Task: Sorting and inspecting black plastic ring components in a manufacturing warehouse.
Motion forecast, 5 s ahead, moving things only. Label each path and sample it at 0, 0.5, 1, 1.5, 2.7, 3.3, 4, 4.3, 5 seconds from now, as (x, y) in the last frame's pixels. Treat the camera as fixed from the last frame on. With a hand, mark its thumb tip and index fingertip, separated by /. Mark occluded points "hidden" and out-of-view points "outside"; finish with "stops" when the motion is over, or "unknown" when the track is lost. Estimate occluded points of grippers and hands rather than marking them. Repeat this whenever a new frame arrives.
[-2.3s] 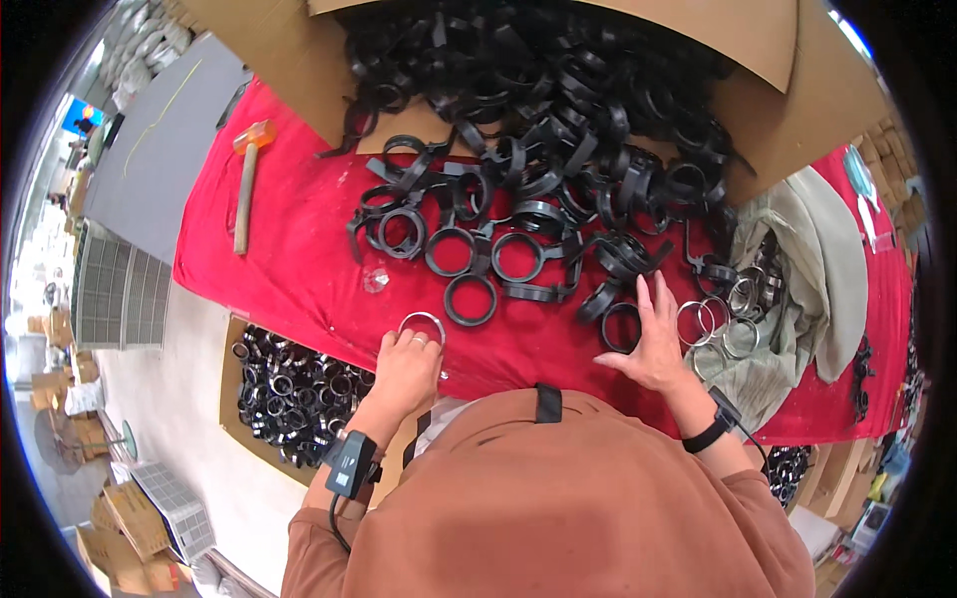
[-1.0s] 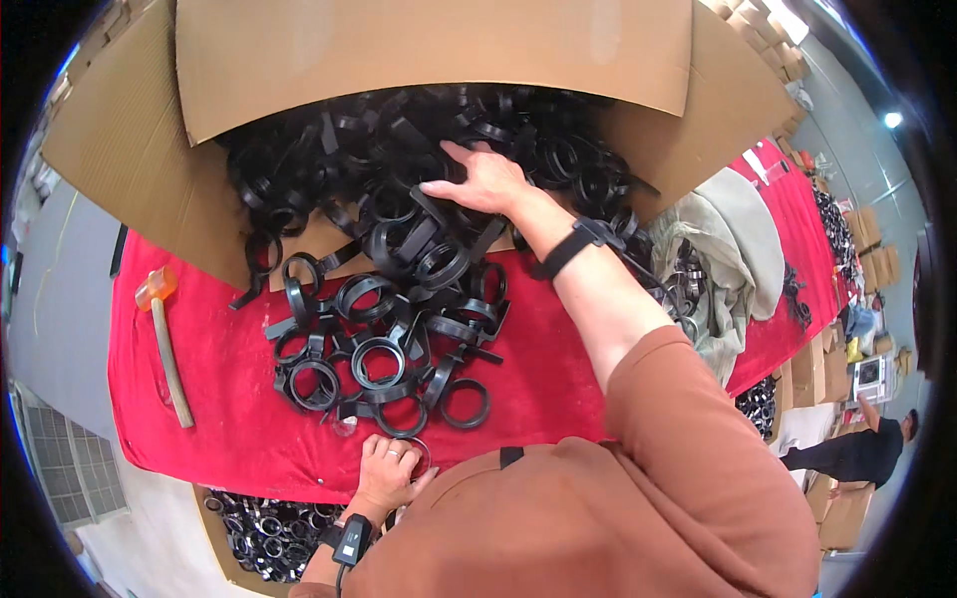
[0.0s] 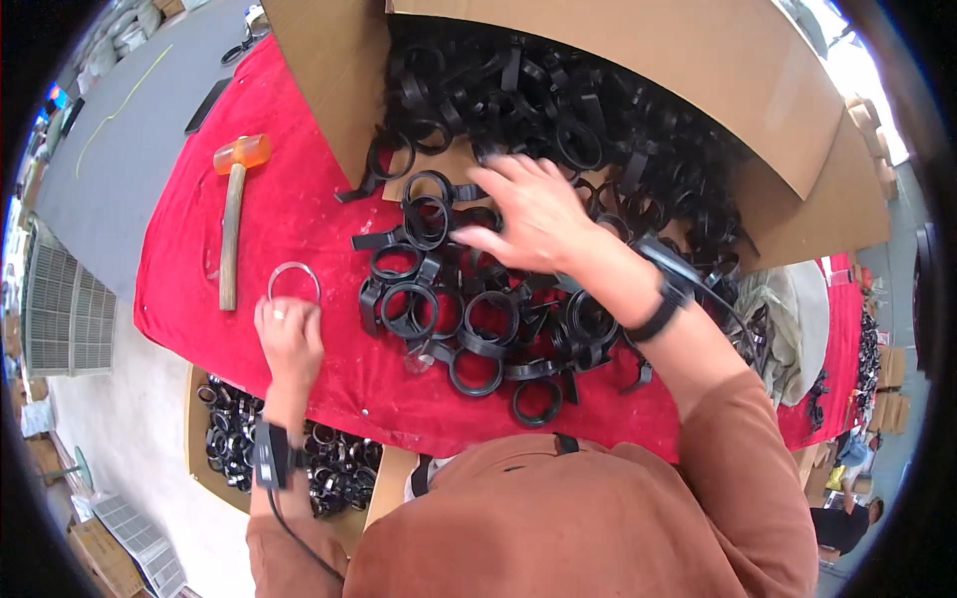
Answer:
silver metal ring: (295, 286) (303, 246) (303, 246) (291, 245) (293, 246) (293, 246) (531, 342) (744, 337) hidden
black plastic ring with tab: hidden hidden hidden hidden (381, 331) (416, 366) (416, 366) (416, 366) hidden
left hand: (316, 317)/(313, 316) (412, 301)/(386, 253) (510, 299)/(484, 251) (308, 265)/(301, 260) (372, 349)/(375, 351) (355, 297)/(332, 276) (518, 417)/(549, 390) (513, 432)/(547, 379) (486, 378)/(483, 326)
right hand: (469, 236)/(482, 180) (468, 233)/(475, 201) (606, 249)/(613, 221) (611, 329)/(616, 282) (493, 423)/(497, 388) (472, 409)/(477, 378) (607, 380)/(590, 389) (752, 348)/(746, 352) (523, 423)/(563, 348)

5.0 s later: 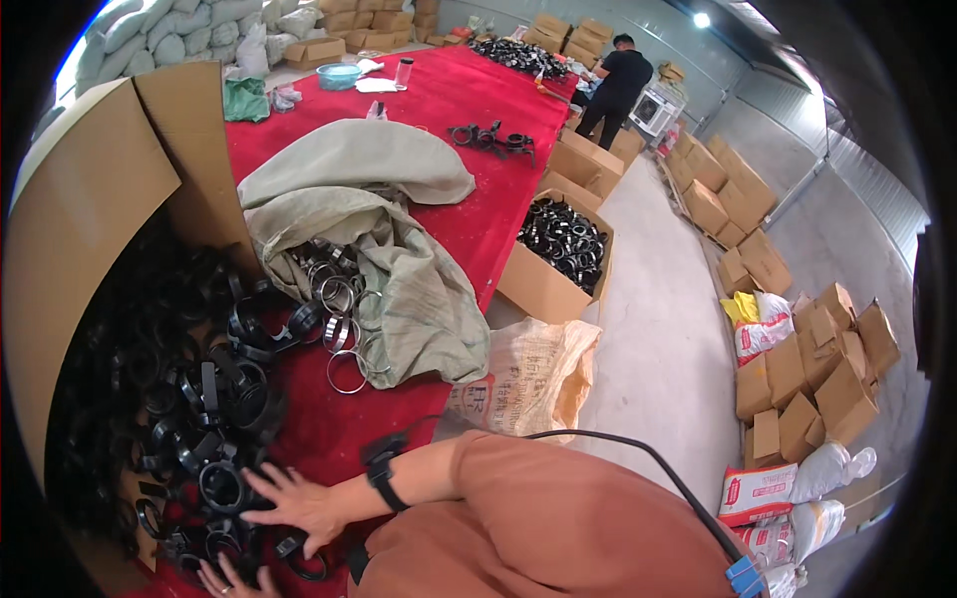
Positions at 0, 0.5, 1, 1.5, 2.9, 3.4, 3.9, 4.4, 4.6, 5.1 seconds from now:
black plastic ring with tab: hidden (269, 589) (269, 589) (269, 589) (269, 589) (266, 591) (209, 586) (213, 594) outside outside
black plastic ring with tab: hidden hidden (173, 577) (173, 577) (173, 577) (173, 577) (173, 577) (173, 577) (182, 591) outside
left hand: (267, 567)/(223, 556) outside outside outside outside outside outside outside outside outside
right hand: (317, 552)/(247, 508) (262, 485)/(226, 484) outside outside (164, 583)/(162, 571) outside/(231, 590) (204, 582)/(209, 587) (214, 567)/(205, 556) (211, 565)/(207, 558) (183, 566)/(191, 578)

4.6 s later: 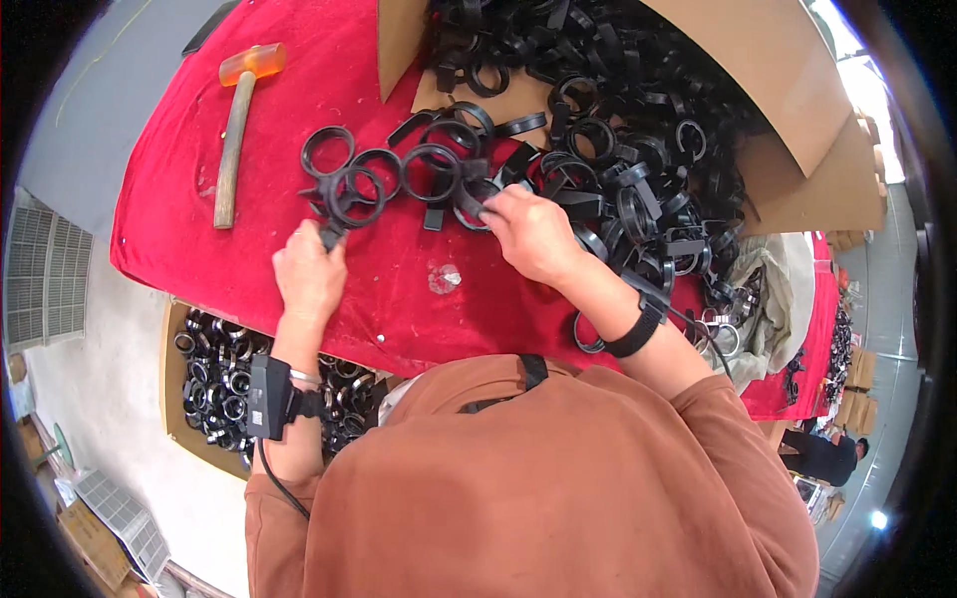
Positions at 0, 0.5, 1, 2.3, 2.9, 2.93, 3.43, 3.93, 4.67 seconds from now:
black plastic ring with tab: (354, 197) (350, 178) (350, 178) (350, 178) hidden hidden hidden hidden hidden
black plastic ring with tab: (432, 173) (470, 197) (344, 175) (371, 186) stops
black plastic ring with tab: hidden hidden hidden (421, 139) (316, 143) (291, 146) (275, 161) stops
black plastic ring with tab: hidden hidden hidden (469, 122) (466, 123) (465, 126) (473, 136) (402, 136) (270, 185)
black plastic ring with tab: hidden hidden hidden hidden (494, 215) (494, 215) (494, 215) (486, 216) (467, 191)
left hand: (343, 241)/(319, 238) (449, 270)/(418, 232) (329, 228)/(315, 222) (421, 218)/(414, 202) (357, 208)/(342, 213) (332, 208)/(318, 213) (332, 205)/(304, 171) (393, 173)/(407, 172) (265, 206)/(268, 217)
right hand: (490, 222)/(494, 214) (513, 191)/(497, 203) (461, 181)/(446, 164) (429, 180)/(422, 171) (471, 141)/(478, 121) (482, 133)/(495, 110) (488, 113)/(492, 109) (486, 229)/(498, 218) (489, 171)/(477, 176)

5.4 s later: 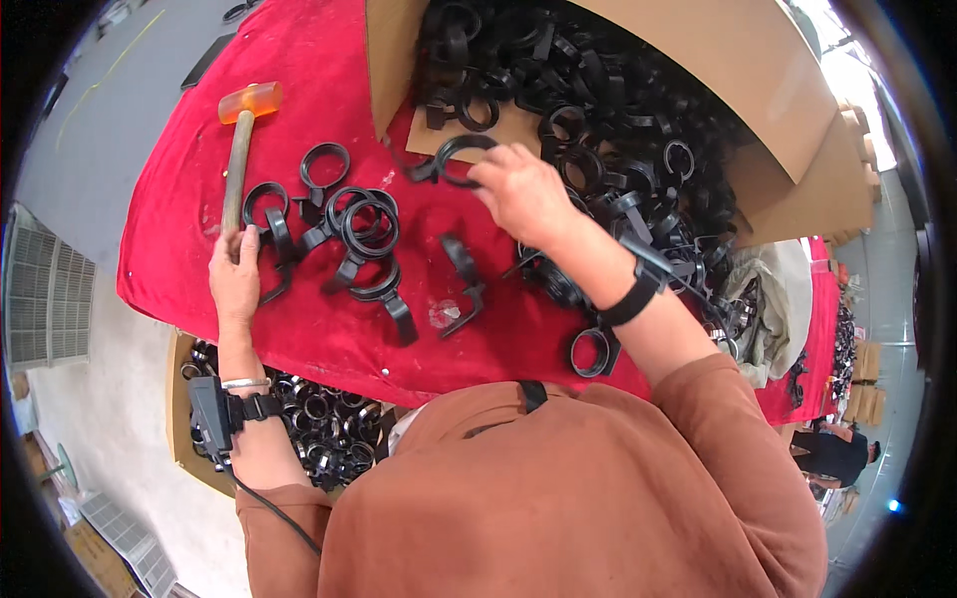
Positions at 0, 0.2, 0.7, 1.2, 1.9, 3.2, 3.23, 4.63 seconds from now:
black plastic ring with tab: (461, 265) (461, 265) (461, 265) (461, 265) (510, 293) hidden hidden hidden
black plastic ring with tab: (467, 160) (449, 207) (396, 250) (328, 245) hidden hidden hidden hidden
black plastic ring with tab: hidden hidden hidden hidden (530, 265) (473, 274) (475, 276) hidden
left hand: (252, 231)/(241, 231) (265, 240)/(253, 233) (394, 299)/(411, 237) (475, 328)/(495, 293) (471, 324)/(466, 313) (421, 305)/(396, 242) (425, 303)/(405, 241) (457, 302)/(453, 286)
right hand: (480, 193)/(479, 178) (456, 222)/(459, 203) (460, 263)/(457, 241) (556, 295)/(571, 275) (547, 271)/(556, 261) (516, 293)/(511, 283) (515, 295)/(509, 285) (553, 254)/(551, 242)

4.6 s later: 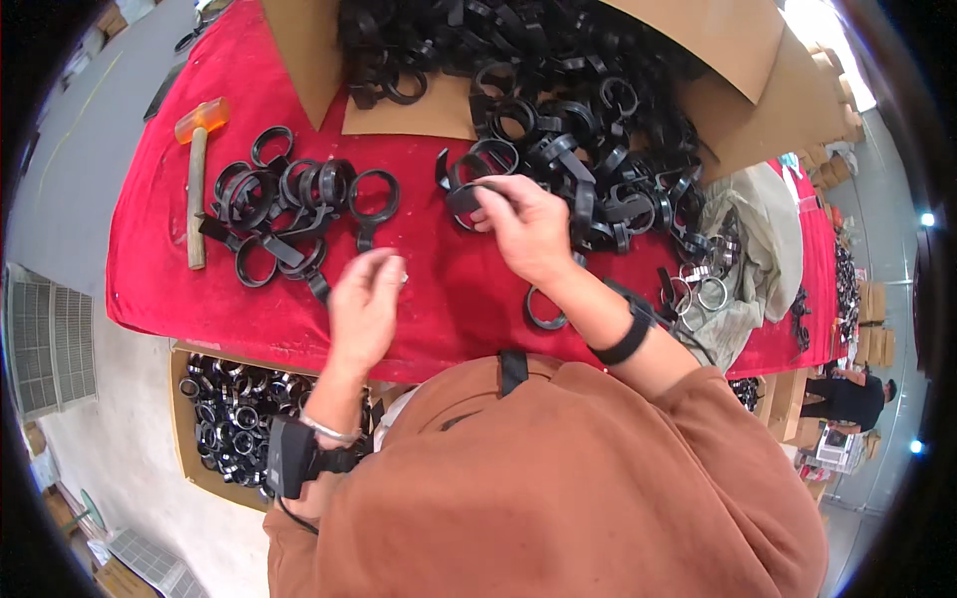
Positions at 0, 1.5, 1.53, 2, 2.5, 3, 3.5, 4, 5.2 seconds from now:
black plastic ring with tab: (473, 202) (313, 179) (285, 168) hidden hidden hidden hidden hidden hidden
black plastic ring with tab: hidden (384, 226) (360, 214) hidden hidden hidden hidden hidden hidden
black plastic ring with tab: hidden hidden hidden hidden (427, 211) (384, 209) (354, 212) (363, 222) hidden
black plastic ring with tab: hidden hidden hidden hidden hidden hidden (463, 218) (437, 231) hidden
left hand: (391, 260)/(390, 248) (340, 245)/(324, 207) (319, 234)/(302, 199) (365, 210)/(365, 213) (410, 221)/(433, 212) (406, 236)/(404, 229) (377, 235)/(370, 236) (416, 277)/(365, 232) (337, 286)/(340, 281)
right hand: (481, 199)/(478, 188) (489, 229)/(488, 211) (497, 228)/(497, 208) (517, 201)/(517, 191) (466, 266)/(486, 251) (454, 273)/(458, 264) (485, 186)/(474, 213) (473, 202)/(451, 229) (392, 163)/(389, 172)

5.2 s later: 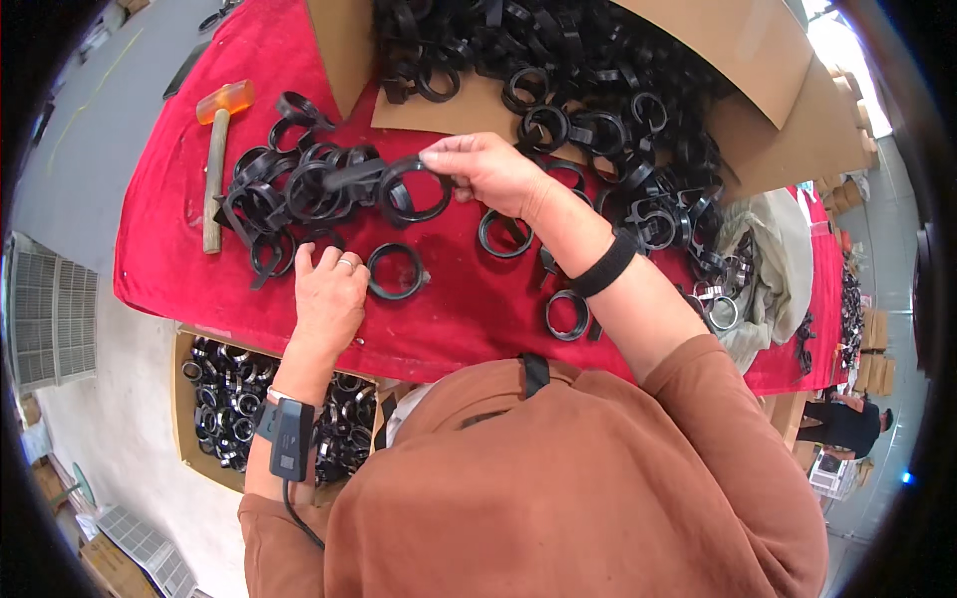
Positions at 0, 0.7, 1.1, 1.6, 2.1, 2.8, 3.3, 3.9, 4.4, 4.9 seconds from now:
black plastic ring with tab: (414, 190) (350, 216) (350, 216) (350, 216) (350, 216) hidden hidden hidden hidden hidden
black plastic ring with tab: hidden (474, 157) (476, 159) (478, 192) (471, 193) hidden hidden hidden hidden hidden
black plastic ring with tab: hidden hidden hidden hidden hidden (530, 232) (465, 243) (410, 227) (431, 229) hidden
black plastic ring with tab: hidden hidden hidden hidden hidden hidden hidden (479, 225) (496, 236) (247, 113)
left hand: (356, 283)/(360, 279) (404, 286)/(413, 262) (428, 270)/(430, 245) (464, 231)/(455, 203) (457, 234)/(443, 203) (404, 205)/(384, 156) (465, 278)/(455, 270) (414, 255)/(424, 261) (467, 286)/(457, 256) (284, 171)/(260, 135)
right hand: (423, 162)/(418, 171) (437, 179)/(435, 160) (478, 179)/(484, 176) (524, 173)/(504, 184) (526, 187)/(494, 186) (528, 271)/(537, 252) (525, 207)/(544, 202) (496, 221)/(507, 212) (499, 211)/(502, 201) (575, 209)/(584, 197)

